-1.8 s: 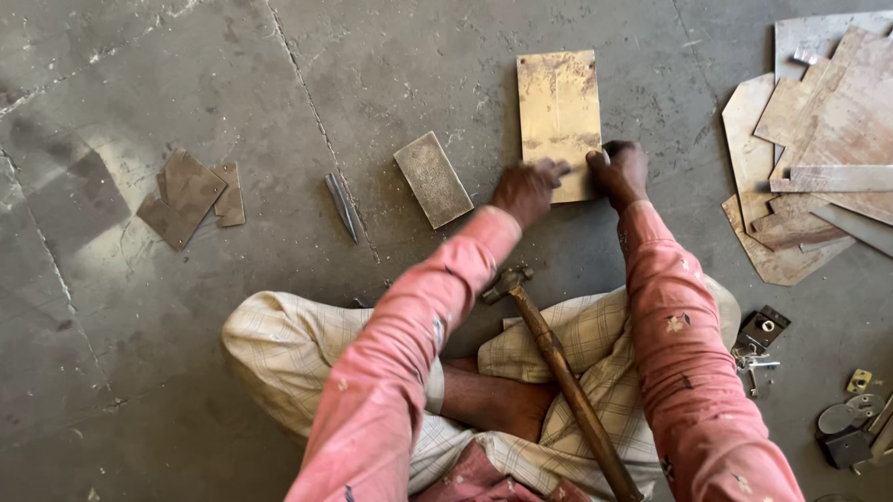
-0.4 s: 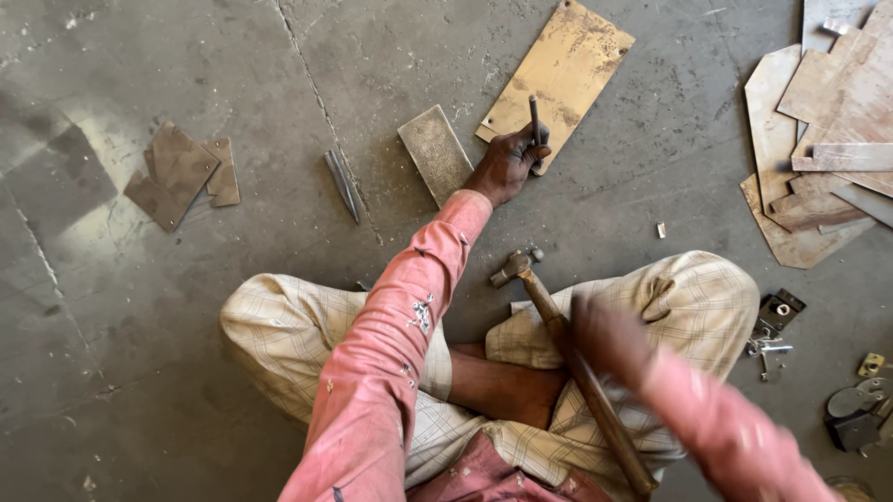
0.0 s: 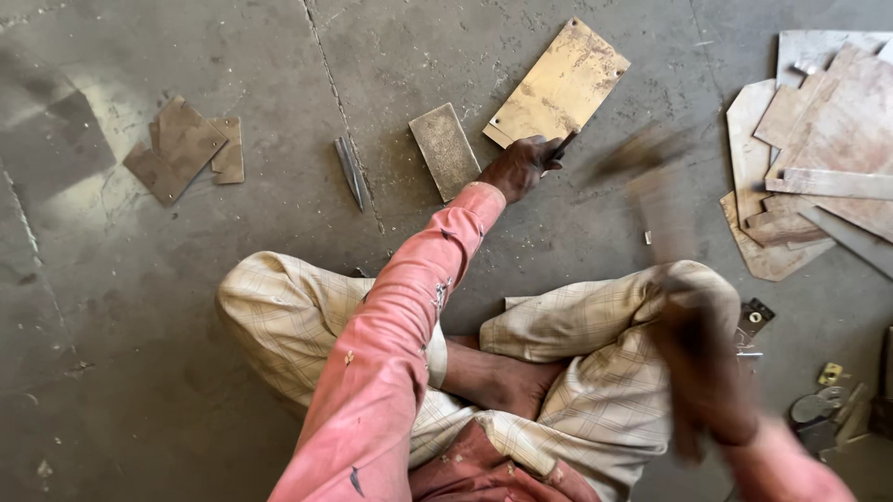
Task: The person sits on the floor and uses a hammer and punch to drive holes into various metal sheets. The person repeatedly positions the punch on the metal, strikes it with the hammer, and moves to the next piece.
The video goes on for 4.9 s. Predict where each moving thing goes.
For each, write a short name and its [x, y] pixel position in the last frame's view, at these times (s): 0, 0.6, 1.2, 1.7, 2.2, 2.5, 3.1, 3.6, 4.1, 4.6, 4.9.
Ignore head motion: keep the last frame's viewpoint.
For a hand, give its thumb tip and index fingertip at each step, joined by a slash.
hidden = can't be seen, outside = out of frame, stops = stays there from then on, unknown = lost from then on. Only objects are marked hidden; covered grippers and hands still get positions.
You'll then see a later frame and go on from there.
rectangular brass-coloured metal plate: [558, 88] [558, 88] [558, 88] [558, 88] [558, 88] [558, 88] [549, 88] [565, 101] [419, 175] [411, 178] [412, 179]
ball-peen hammer with wooden handle: [667, 272] [605, 352] [552, 366] [591, 311] [639, 245] [579, 355] [547, 361] [547, 361] [571, 357] [567, 206] [571, 170]
thin steel punch: [561, 146] [554, 144] [549, 147] [559, 153] [554, 158] [553, 156] [530, 198] [510, 235] [474, 251] stops
left hand: [558, 159]/[565, 144] [549, 156]/[557, 145] [550, 158]/[551, 151] [551, 164]/[555, 152] [543, 165]/[556, 154] [551, 163]/[554, 151] [540, 186]/[554, 184] [496, 223]/[491, 222] [425, 159]/[401, 151] [432, 162]/[390, 152] [431, 159]/[386, 153]
right hand: [641, 337]/[649, 310] [674, 310]/[676, 284] [549, 386]/[545, 360] [679, 299]/[686, 300] [664, 314]/[673, 300] [596, 301]/[596, 310] [551, 132]/[554, 144] [563, 137]/[559, 141] [547, 316]/[550, 267] [581, 255]/[589, 238] [585, 212]/[597, 197]

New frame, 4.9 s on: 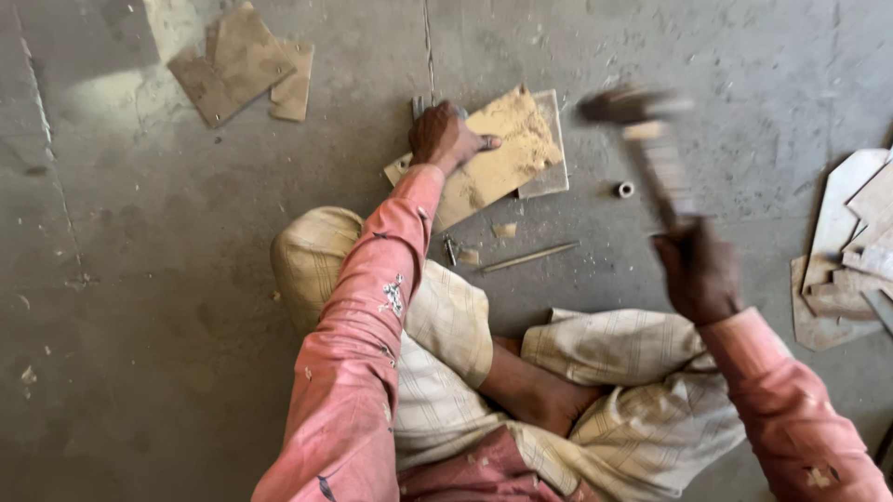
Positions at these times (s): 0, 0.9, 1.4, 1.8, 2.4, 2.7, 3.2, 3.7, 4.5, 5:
rectangular brass-coloured metal plate: [481, 158] [480, 150] [469, 178] [469, 183] [468, 180] [468, 97] [458, 92] [465, 92] [464, 83] [471, 76]
ball-peen hammer with wooden handle: [670, 195] [655, 218] [718, 153] [595, 184] [596, 187] [661, 160] [791, 240] [659, 167] [743, 177] [752, 222]
left hand: [500, 140]/[452, 121] [498, 139]/[455, 122] [497, 162]/[475, 148] [501, 160]/[475, 139] [502, 162]/[471, 140] [464, 101]/[436, 82] [449, 119]/[435, 110] [453, 114]/[441, 112] [472, 106]/[441, 94] [478, 105]/[442, 102]
right hand: [657, 239]/[674, 227] [644, 239]/[671, 229] [680, 219]/[698, 220] [612, 228]/[631, 219] [612, 222]/[633, 210] [642, 225]/[665, 219] [648, 214]/[654, 214] [623, 209]/[640, 204] [644, 229]/[657, 228] [653, 224]/[650, 224]

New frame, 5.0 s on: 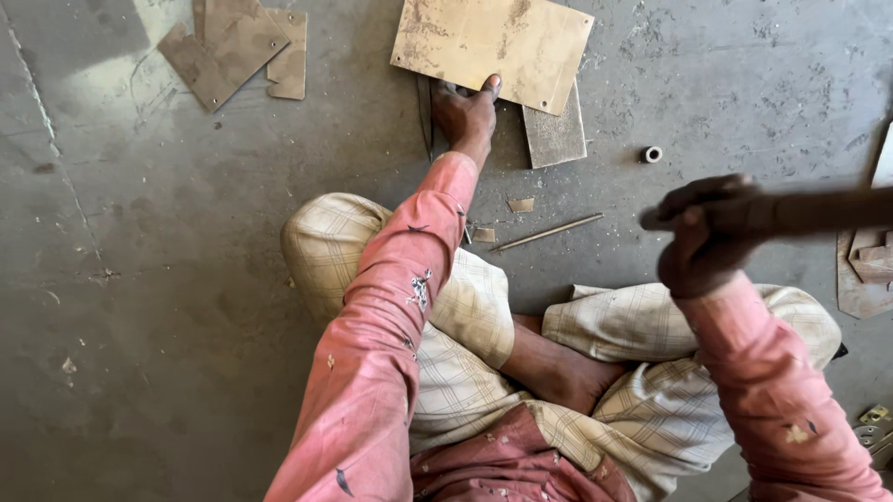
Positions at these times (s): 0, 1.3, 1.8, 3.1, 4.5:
rectangular brass-coloured metal plate: [491, 47] [493, 35] [504, 40] [741, 93] [712, 110]
ball-peen hammer with wooden handle: [809, 212] [612, 159] [627, 192] [580, 331] [842, 322]
thin steel punch: [548, 231] [548, 231] [548, 231] [722, 124] [703, 161]
left hand: [498, 79]/[460, 76] [497, 72]/[465, 72] [507, 83]/[471, 82] [661, 89]/[653, 81] [667, 159]/[669, 149]
right hand: [690, 211]/[685, 210] [625, 205]/[649, 199] [631, 249]/[639, 256] [691, 156]/[687, 154] [773, 349]/[794, 347]

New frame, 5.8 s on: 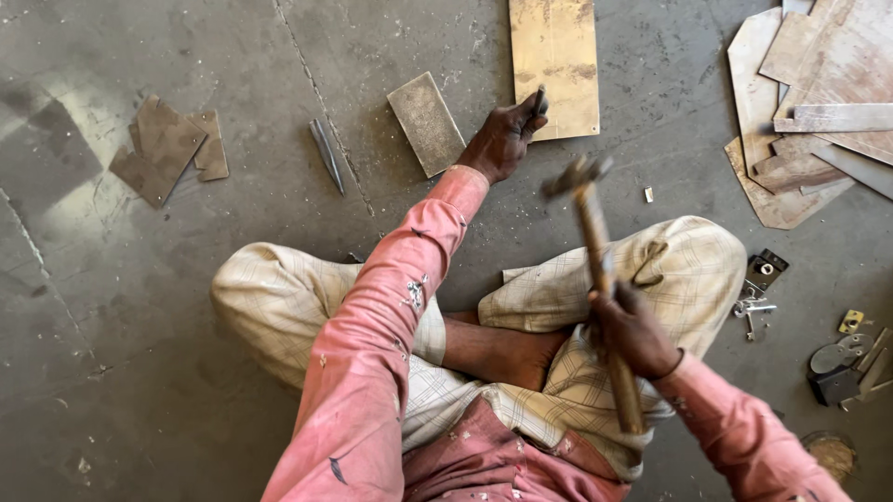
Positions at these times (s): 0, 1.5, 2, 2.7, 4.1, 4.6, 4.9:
rectangular brass-coloured metal plate: [554, 64] [541, 57] [543, 50] [543, 50] [543, 50] [406, 68] [370, 84]
ball-peen hammer with wooden handle: [603, 286] [546, 327] [546, 327] [650, 238] [593, 315] [599, 302] [552, 171]
thin steel punch: [536, 109] [455, 43] [527, 84] [539, 84] [529, 249] stops
left hand: [537, 113]/[534, 109] [484, 52]/[478, 48] [534, 107]/[531, 92] [539, 107]/[551, 86] [510, 105]/[495, 116] [435, 108]/[415, 93] [413, 123]/[391, 118]
right hand: [597, 295]/[593, 300] [577, 121]/[573, 116] [584, 145]/[607, 141] [640, 288]/[641, 265] [580, 323]/[579, 319] [588, 322]/[586, 304] [559, 218]/[576, 197]

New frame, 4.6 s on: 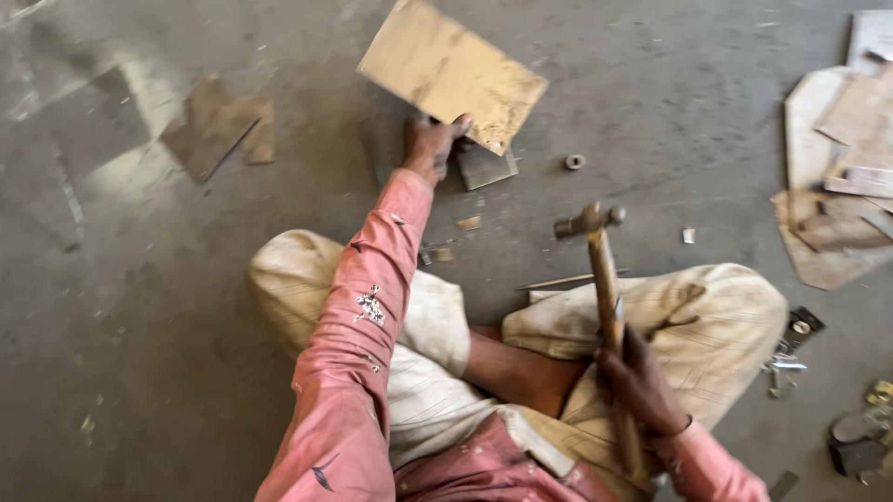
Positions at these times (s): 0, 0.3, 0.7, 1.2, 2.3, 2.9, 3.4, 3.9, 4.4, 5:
rectangular brass-coloured metal plate: [452, 75] [415, 86] [409, 73] [409, 156] [410, 146] [158, 243] [185, 227] [511, 99] [513, 93] [174, 259]
ball-peen hammer with wooden handle: [613, 332] [586, 195] [542, 165] [569, 156] [595, 235] [607, 256] [573, 303] [582, 279] stops
left hand: [472, 117]/[454, 100] [448, 130]/[426, 121] [444, 118]/[426, 116] [404, 143]/[353, 135] [388, 123]/[361, 123] [119, 265]/[112, 270] [147, 203]/[137, 210] [479, 50]/[454, 10] [481, 167]/[473, 161] [196, 303]/[199, 301]
right hand: [600, 350]/[600, 332] [585, 242]/[605, 224] [555, 200]/[572, 187] [571, 199]/[590, 179] [582, 250]/[586, 250] [594, 264]/[605, 277] [544, 274]/[550, 251] [565, 183]/[557, 177] [548, 185]/[547, 180] [577, 177]/[578, 180]

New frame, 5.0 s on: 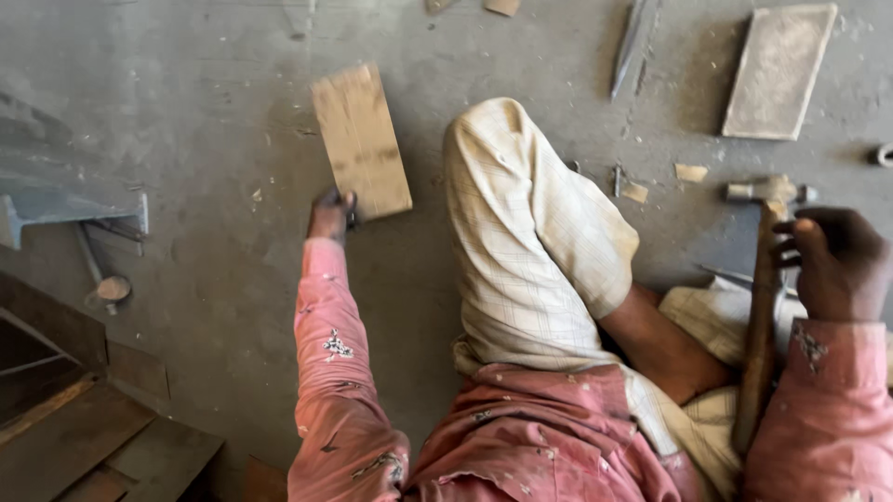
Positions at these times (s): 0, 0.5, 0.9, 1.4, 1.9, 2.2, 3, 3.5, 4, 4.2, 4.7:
rectangular brass-coloured metal plate: [361, 144] [376, 172] [388, 194] [402, 220] stops
ball-peen hammer with wooden handle: [760, 318] [760, 318] [760, 318] [760, 318] [766, 347] [826, 203] [830, 189] [859, 176] [809, 208] [765, 335] [755, 353]
long narrow metal strip: hidden outside outside outside [665, 45] [667, 51] [672, 53] [650, 110] [661, 110] [680, 126] [808, 208]
left hand: [355, 189]/[356, 189] [595, 190]/[588, 171] [556, 159]/[551, 148] [683, 214]/[686, 202] [694, 114]/[686, 107] [692, 116]/[675, 115] [685, 99]/[670, 100] [612, 118]/[577, 109] [620, 108]/[581, 101] [631, 126]/[605, 114] [684, 206]/[667, 169]
right hand: [802, 228]/[799, 231] outside outside outside [743, 323]/[761, 289] [806, 254]/[861, 201] [820, 225]/[861, 179] [839, 220]/[892, 172] [802, 246]/[828, 204] [761, 311]/[770, 296] [878, 242]/[841, 242]

